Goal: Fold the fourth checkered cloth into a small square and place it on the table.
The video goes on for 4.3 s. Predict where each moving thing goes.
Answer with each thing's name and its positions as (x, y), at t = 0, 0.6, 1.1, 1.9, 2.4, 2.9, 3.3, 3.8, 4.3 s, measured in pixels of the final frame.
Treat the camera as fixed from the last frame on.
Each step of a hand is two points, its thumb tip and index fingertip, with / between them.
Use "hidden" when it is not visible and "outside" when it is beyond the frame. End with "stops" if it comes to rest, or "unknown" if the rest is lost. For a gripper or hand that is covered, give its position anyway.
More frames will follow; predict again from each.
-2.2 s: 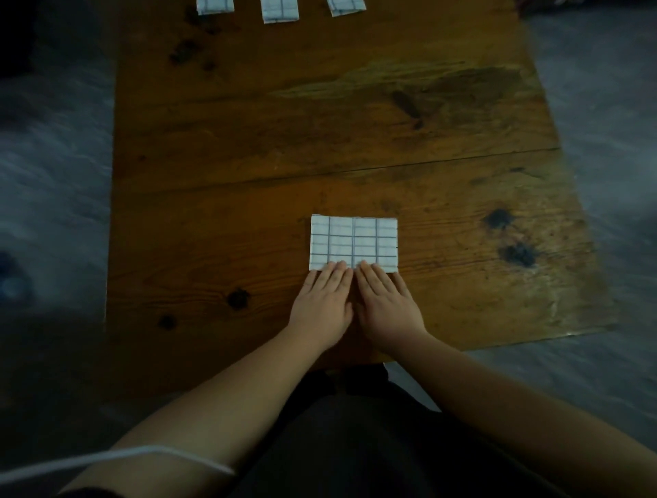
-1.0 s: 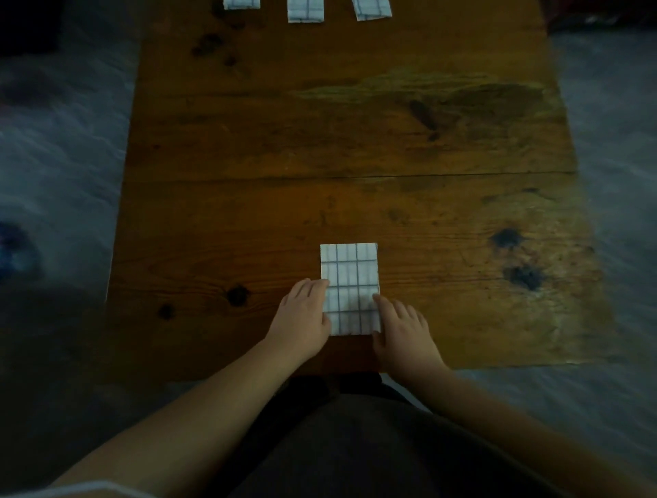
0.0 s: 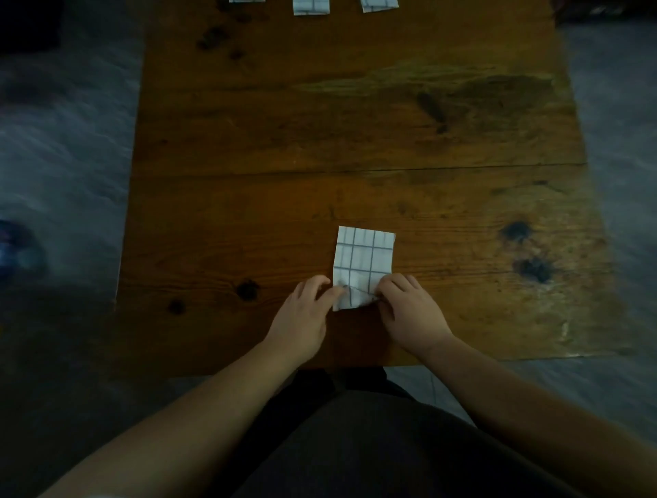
white checkered cloth: (362, 267) (367, 252) (365, 249) (365, 249) (366, 249) (365, 249) (362, 250) (366, 268) (296, 290)
left hand: (325, 314)/(344, 282) (343, 262)/(342, 253) (354, 289)/(358, 259) (361, 297)/(361, 262) (355, 298)/(355, 261) (354, 297)/(350, 262) (358, 282)/(353, 271) (352, 282)/(336, 277) (276, 297)/(275, 285)
right hand: (380, 302)/(375, 294) (395, 274)/(400, 251) (369, 300)/(365, 265) (366, 299)/(366, 264) (376, 299)/(380, 262) (392, 292)/(392, 259) (372, 241)/(364, 212) (381, 263)/(383, 255) (314, 288)/(316, 281)

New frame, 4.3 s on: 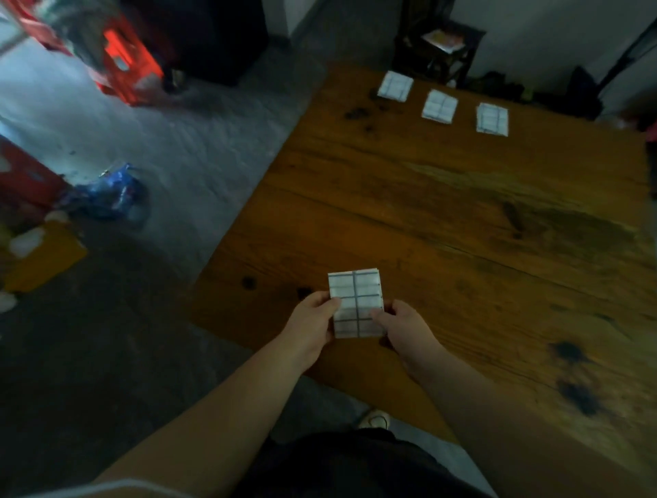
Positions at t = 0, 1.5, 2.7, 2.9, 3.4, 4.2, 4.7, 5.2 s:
white checkered cloth: (356, 303) outside outside outside outside outside outside (592, 95)
left hand: (340, 301)/(342, 292) outside outside outside outside outside outside (615, 69)/(621, 70)
right hand: (372, 308)/(374, 305) outside outside outside outside outside outside (585, 72)/(588, 75)

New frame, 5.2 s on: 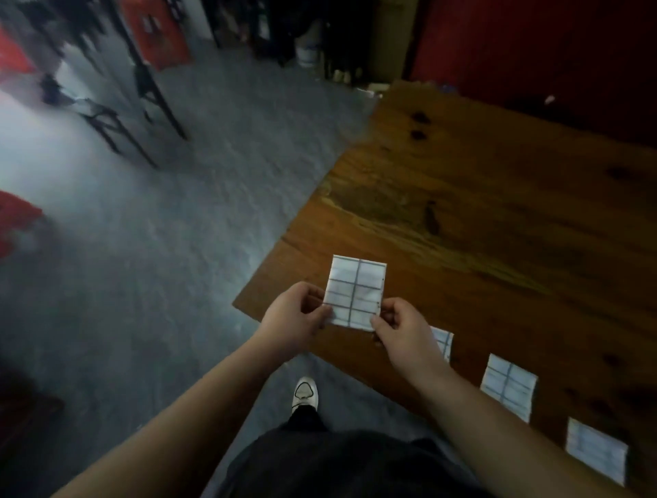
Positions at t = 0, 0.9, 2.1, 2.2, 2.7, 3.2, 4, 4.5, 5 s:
white checkered cloth: (354, 293) (354, 310) (358, 292) stops
white checkered cloth: (439, 344) (439, 344) (439, 344) (439, 344) (426, 351) (431, 340) (433, 332) stops
left hand: (331, 305)/(327, 299) (329, 316)/(336, 306) (334, 302)/(348, 289) (348, 311)/(361, 298) (400, 373)/(418, 346) (409, 351)/(423, 331) (412, 346)/(430, 325) (473, 404)/(498, 382) (485, 393)/(505, 372)
right hand: (370, 314)/(371, 305) (345, 332)/(355, 319) (365, 320)/(372, 308) (381, 330)/(386, 318) (428, 386)/(434, 358) (435, 367)/(436, 346) (445, 361)/(448, 340) (518, 428)/(522, 398) (530, 411)/(525, 387)

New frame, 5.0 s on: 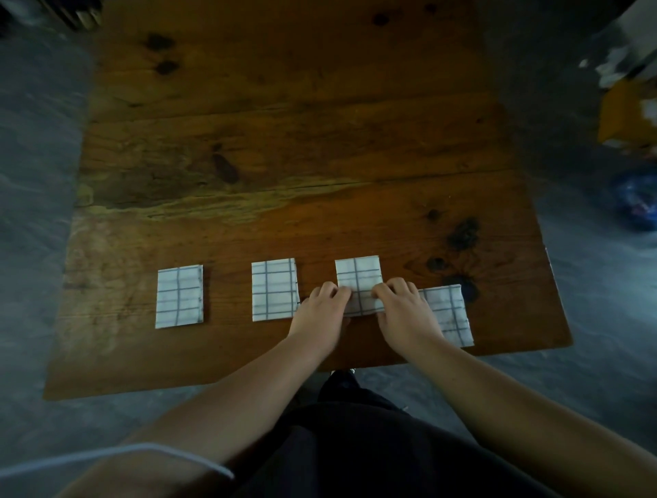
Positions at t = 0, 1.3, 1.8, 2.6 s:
white checkered cloth: (448, 315) (448, 315) (443, 315) (446, 277)
left hand: (340, 317)/(350, 287) (367, 317)/(372, 294) (428, 347)/(438, 312) (438, 308)/(440, 278)
right hand: (380, 308)/(371, 289) (412, 313)/(407, 296) (464, 347)/(458, 314) (475, 299)/(464, 279)

